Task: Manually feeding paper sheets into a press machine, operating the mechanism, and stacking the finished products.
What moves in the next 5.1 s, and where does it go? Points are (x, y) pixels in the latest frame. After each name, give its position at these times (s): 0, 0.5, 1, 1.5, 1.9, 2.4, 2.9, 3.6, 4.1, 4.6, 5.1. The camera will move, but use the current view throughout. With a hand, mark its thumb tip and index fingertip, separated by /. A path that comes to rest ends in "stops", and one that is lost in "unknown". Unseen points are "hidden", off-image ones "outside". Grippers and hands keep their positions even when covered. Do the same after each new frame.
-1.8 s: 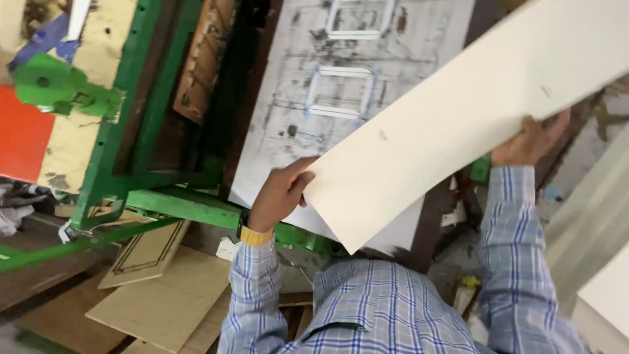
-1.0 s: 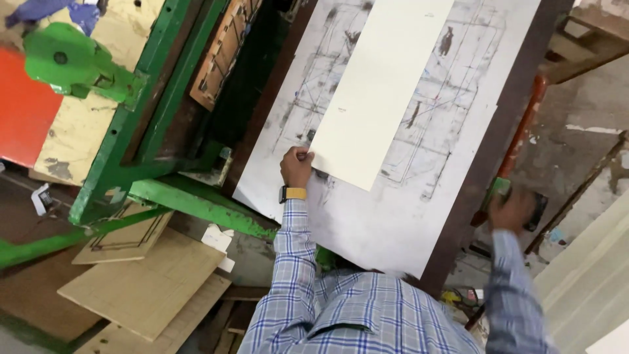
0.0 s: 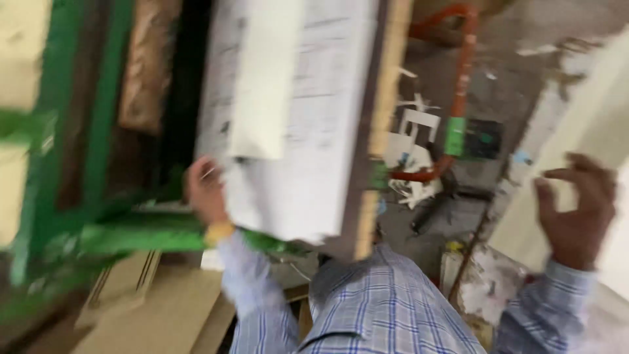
long cream paper sheet: hidden outside outside outside outside (612, 147) (416, 108) (303, 60) (299, 58) (301, 9) (301, 9)
left hand: (210, 170)/(207, 158) (391, 231)/(396, 221) (493, 246)/(499, 239) (596, 219)/(599, 214) (596, 237)/(592, 239) (517, 149)/(515, 143) (267, 200)/(273, 180) (260, 150)/(252, 148) (254, 152)/(250, 152) (268, 202)/(267, 193) (416, 253)/(420, 246)
right hand: (534, 179)/(544, 177) (614, 233)/(619, 215) (596, 234)/(617, 231) (605, 232)/(616, 221) (605, 238)/(623, 222) (512, 271)/(463, 254) (475, 85)/(511, 59) (445, 118)/(456, 102) (449, 162)/(472, 137) (560, 201)/(591, 201) (562, 224)/(589, 220)

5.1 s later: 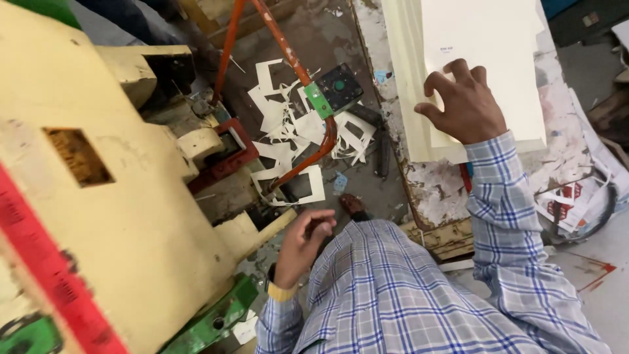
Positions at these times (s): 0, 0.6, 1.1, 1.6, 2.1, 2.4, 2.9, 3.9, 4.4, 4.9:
long cream paper sheet: (482, 49) (479, 50) (482, 48) (486, 49) (321, 68) (250, 105) (139, 136) (141, 146) hidden hidden
left hand: (330, 227)/(333, 217) (357, 195)/(363, 187) (399, 110)/(403, 104) (442, 117)/(445, 121) (243, 142)/(247, 125) (167, 276)/(165, 251) (153, 247)/(151, 241) (167, 253)/(157, 250) (277, 277)/(280, 263) (315, 225)/(321, 215)
right hand: (416, 110)/(431, 91) (423, 110)/(427, 92) (420, 112)/(430, 93) (438, 93)/(432, 83) (387, 170)/(343, 176) (293, 67)/(303, 35) (141, 48)/(131, 8) (326, 128)/(326, 114) (414, 103)/(417, 89) (402, 114)/(413, 99)

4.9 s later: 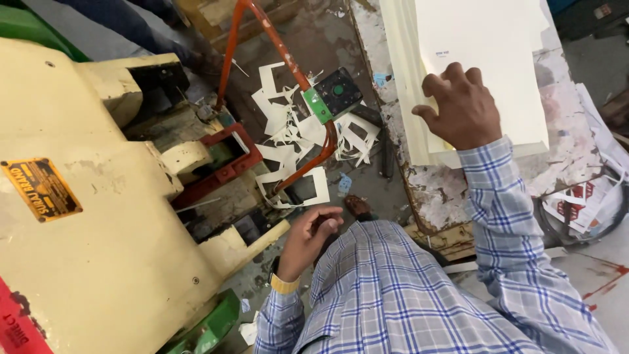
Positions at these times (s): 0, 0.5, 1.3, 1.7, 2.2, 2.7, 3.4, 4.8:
long cream paper sheet: (477, 49) (471, 50) (474, 38) (471, 28) (286, 117) (137, 138) (135, 172) hidden
left hand: (334, 220)/(338, 210) (368, 195)/(373, 187) (432, 159)/(439, 159) (432, 118)/(436, 111) (157, 262)/(157, 230) (148, 288)/(154, 274) (174, 256)/(169, 259) (331, 229)/(336, 222)
right hand: (419, 107)/(430, 92) (424, 110)/(426, 98) (413, 123)/(417, 98) (443, 135)/(439, 133) (344, 88)/(322, 75) (104, 40)/outside (310, 135)/(305, 111) (420, 113)/(423, 101)

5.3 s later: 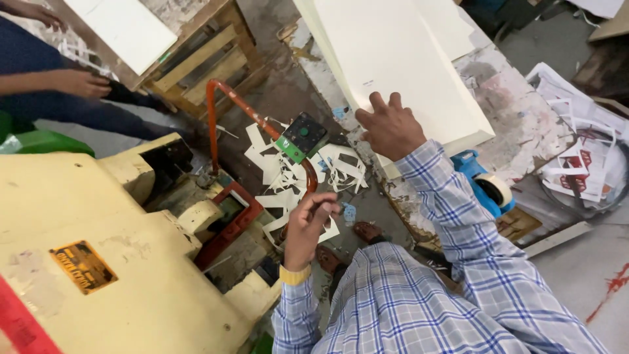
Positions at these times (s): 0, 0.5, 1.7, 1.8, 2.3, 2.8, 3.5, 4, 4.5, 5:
long cream paper sheet: (398, 59) (369, 45) (176, 198) (161, 205) (150, 233) (151, 245) hidden hidden hidden (116, 237)
long cream paper sheet: hidden hidden hidden hidden hidden hidden (353, 103) (380, 115) (384, 114) (398, 103)
left hand: (328, 203)/(335, 197) (357, 136)/(368, 135) outside outside/(153, 347) (174, 327)/(168, 331) (180, 330)/(175, 333) outside/(274, 339) (294, 291)/(299, 277) (323, 262)/(329, 249) (348, 190)/(356, 182)
right hand: (363, 137)/(365, 118) (365, 125)/(360, 109) (125, 160)/(104, 123) (104, 159)/(81, 127) (268, 176)/(261, 162) (267, 185)/(255, 159) (350, 149)/(345, 135) (355, 160)/(363, 147) (359, 156)/(358, 148) (358, 162)/(364, 146)

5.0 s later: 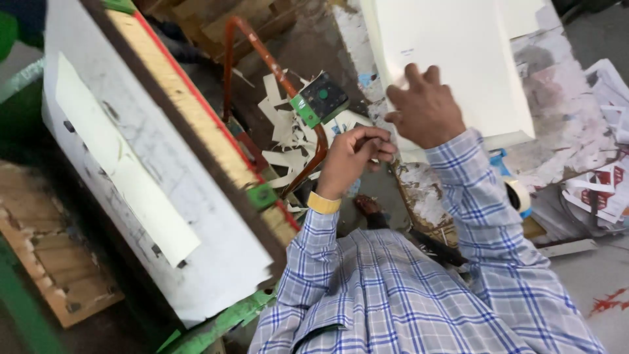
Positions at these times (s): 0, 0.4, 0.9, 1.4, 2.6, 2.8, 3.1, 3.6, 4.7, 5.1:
long cream paper sheet: (450, 54) (437, 52) (239, 127) (169, 161) (150, 173) (133, 176) (123, 165) stops
long cream paper sheet: hidden hidden hidden hidden hidden hidden hidden (418, 54) (415, 57) (398, 37)
left hand: (375, 142)/(386, 136) (369, 125)/(381, 126) (161, 272)/(159, 249) (177, 258)/(172, 257) (175, 261)/(171, 261) (171, 245)/(154, 235) (137, 264)/(114, 252) (258, 245)/(261, 231) (335, 244)/(344, 229) (358, 166)/(373, 150)
right hand: (390, 117)/(400, 101) (397, 184)/(397, 182) (279, 91)/(287, 64) (160, 109)/(136, 84) (294, 126)/(291, 103) (283, 138)/(278, 114) (325, 129)/(325, 114) (383, 110)/(389, 95) (372, 127)/(373, 109) (372, 123)/(373, 113)

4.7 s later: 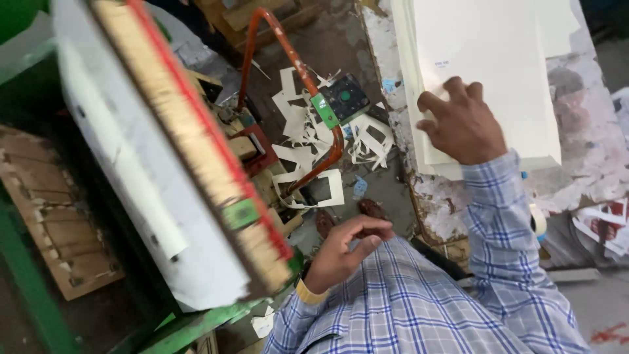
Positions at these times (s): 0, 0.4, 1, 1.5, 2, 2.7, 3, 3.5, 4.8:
long cream paper sheet: (482, 59) (469, 37) (321, 77) (229, 146) (146, 133) (141, 148) (149, 148) (158, 154) hidden
left hand: (377, 236)/(386, 223) (407, 162)/(422, 147) (267, 146)/(269, 126) (185, 301)/(180, 280) (170, 272)/(171, 264) (174, 234)/(171, 228) (188, 227)/(179, 229) (192, 236)/(189, 238) (345, 212)/(349, 201)
right hand: (421, 125)/(424, 108) (423, 121)/(425, 111) (393, 181)/(350, 188) (280, 87)/(294, 47) (166, 43)/outside (165, 35)/(163, 1) (303, 90)/(303, 72) (316, 118)/(311, 89) (454, 102)/(454, 90)

